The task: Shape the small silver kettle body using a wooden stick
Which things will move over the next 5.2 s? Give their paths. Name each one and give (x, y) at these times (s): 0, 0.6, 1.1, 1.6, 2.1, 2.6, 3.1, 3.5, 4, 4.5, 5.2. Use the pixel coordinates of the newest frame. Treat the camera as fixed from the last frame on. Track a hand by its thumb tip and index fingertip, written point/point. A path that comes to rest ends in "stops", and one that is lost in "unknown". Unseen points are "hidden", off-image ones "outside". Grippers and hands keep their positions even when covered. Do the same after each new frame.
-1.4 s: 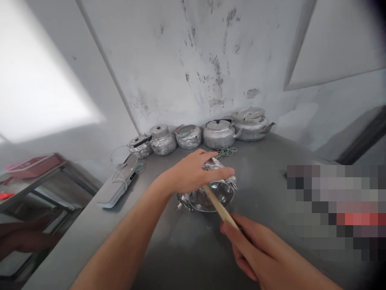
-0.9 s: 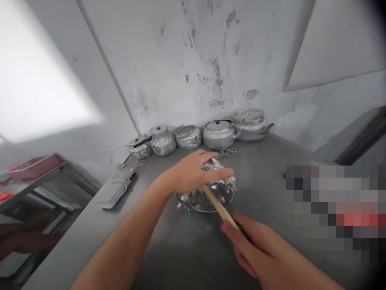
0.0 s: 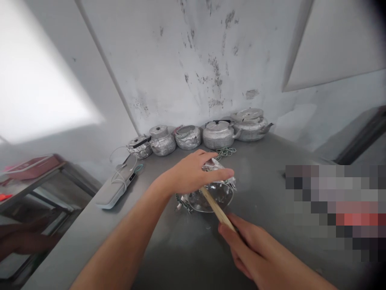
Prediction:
right hand: (223, 228)/(226, 247) (223, 224)/(222, 243) (221, 225)/(224, 246) (221, 227)/(230, 254) (220, 225)/(223, 245) (220, 226)/(224, 247) (221, 222)/(234, 257) (226, 223)/(236, 258) (221, 223)/(232, 256) (220, 221)/(231, 252) (223, 220)/(233, 251)

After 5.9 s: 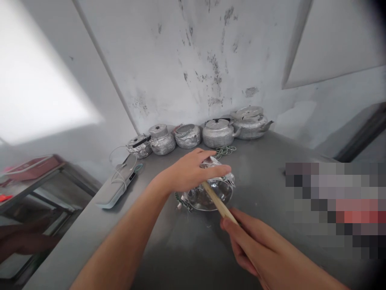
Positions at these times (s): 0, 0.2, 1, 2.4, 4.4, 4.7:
wooden stick: (233, 222) (232, 224) (233, 222) (237, 238) (236, 235) (234, 233)

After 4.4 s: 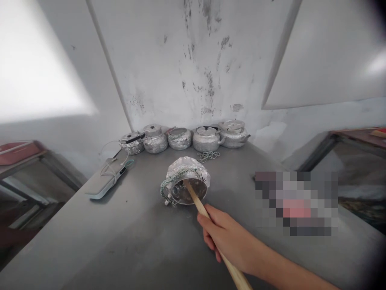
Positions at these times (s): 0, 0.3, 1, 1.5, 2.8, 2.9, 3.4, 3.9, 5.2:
right hand: (200, 215)/(205, 231) (201, 216)/(204, 233) (197, 208)/(200, 227) (199, 197)/(206, 227) (203, 197)/(209, 226) (203, 196)/(209, 225) (203, 199)/(207, 224) (203, 199)/(199, 215) (206, 200)/(204, 222)

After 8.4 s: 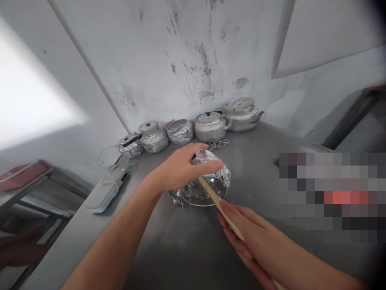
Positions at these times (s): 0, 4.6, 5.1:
left hand: (219, 164)/(212, 146) (227, 163)/(213, 147) (226, 163)/(212, 148)
right hand: (221, 200)/(220, 231) (235, 245)/(228, 224) unknown

